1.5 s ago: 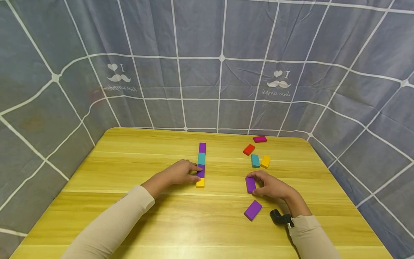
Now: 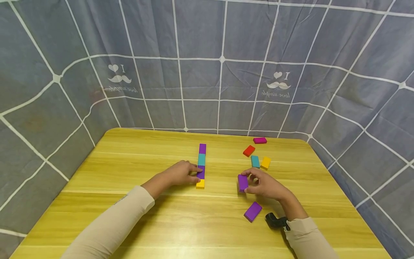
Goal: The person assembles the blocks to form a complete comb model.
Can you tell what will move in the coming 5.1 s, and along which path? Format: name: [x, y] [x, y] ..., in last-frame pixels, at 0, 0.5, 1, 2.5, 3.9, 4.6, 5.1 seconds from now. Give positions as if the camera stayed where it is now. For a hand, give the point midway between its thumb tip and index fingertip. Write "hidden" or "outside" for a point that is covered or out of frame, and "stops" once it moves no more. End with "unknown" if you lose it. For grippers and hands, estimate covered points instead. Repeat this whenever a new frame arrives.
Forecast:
purple rectangular block: [243, 183] [228, 184] [213, 187] [200, 199] [199, 197] stops
right hand: [241, 184] [226, 185] [211, 188] [198, 199] [200, 194] [242, 190] [253, 205]

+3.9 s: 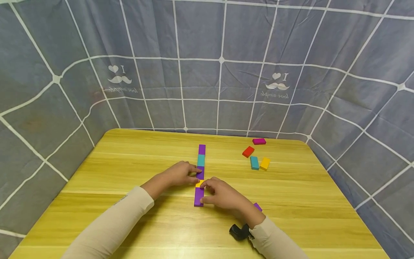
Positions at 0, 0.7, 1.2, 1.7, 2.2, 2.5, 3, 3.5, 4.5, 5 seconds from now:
purple rectangular block: [257, 207] [257, 207] [251, 212] [250, 207] [243, 200] [243, 201] [238, 205] [238, 206] [224, 201] [208, 202]
right hand: [199, 195] [241, 190] [252, 206] [252, 208] [245, 202] [245, 202] [241, 205] [238, 207] [226, 202] [210, 203]

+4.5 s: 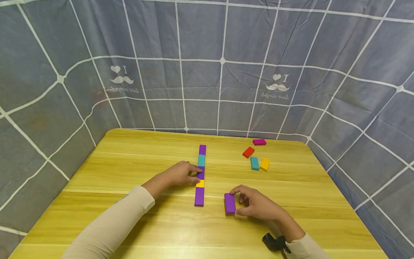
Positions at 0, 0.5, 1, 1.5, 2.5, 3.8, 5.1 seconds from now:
purple rectangular block: [230, 204] [214, 205] [205, 213] [204, 217] [198, 215] stops
right hand: [230, 205] [214, 206] [205, 213] [203, 219] [196, 218] [204, 189] [245, 151]

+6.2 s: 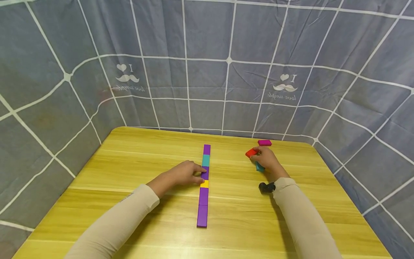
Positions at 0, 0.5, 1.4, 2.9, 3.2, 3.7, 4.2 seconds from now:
red rectangular block: [252, 153] [245, 149] [228, 152] [223, 153] [222, 153] [219, 152] [218, 151]
right hand: [251, 153] [245, 150] [227, 153] [225, 153] [224, 152] [221, 152] [220, 152]

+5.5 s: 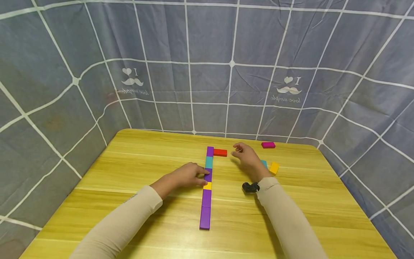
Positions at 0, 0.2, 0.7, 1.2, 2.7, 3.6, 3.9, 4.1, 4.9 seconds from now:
teal rectangular block: [264, 164] [264, 164] [264, 164] [263, 168] [260, 167] [258, 166] [255, 163] [250, 161] [232, 159]
right hand: [231, 150] [241, 150] [259, 156] [263, 166] [261, 169] [259, 166] [256, 164] [251, 162] [232, 160]

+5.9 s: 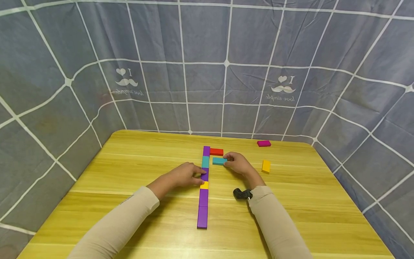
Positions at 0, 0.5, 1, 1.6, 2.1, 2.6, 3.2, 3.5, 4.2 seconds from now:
right hand: [222, 161] [219, 160] [218, 160] [218, 160] [218, 160] [229, 156] [261, 156] [266, 163] [263, 168]

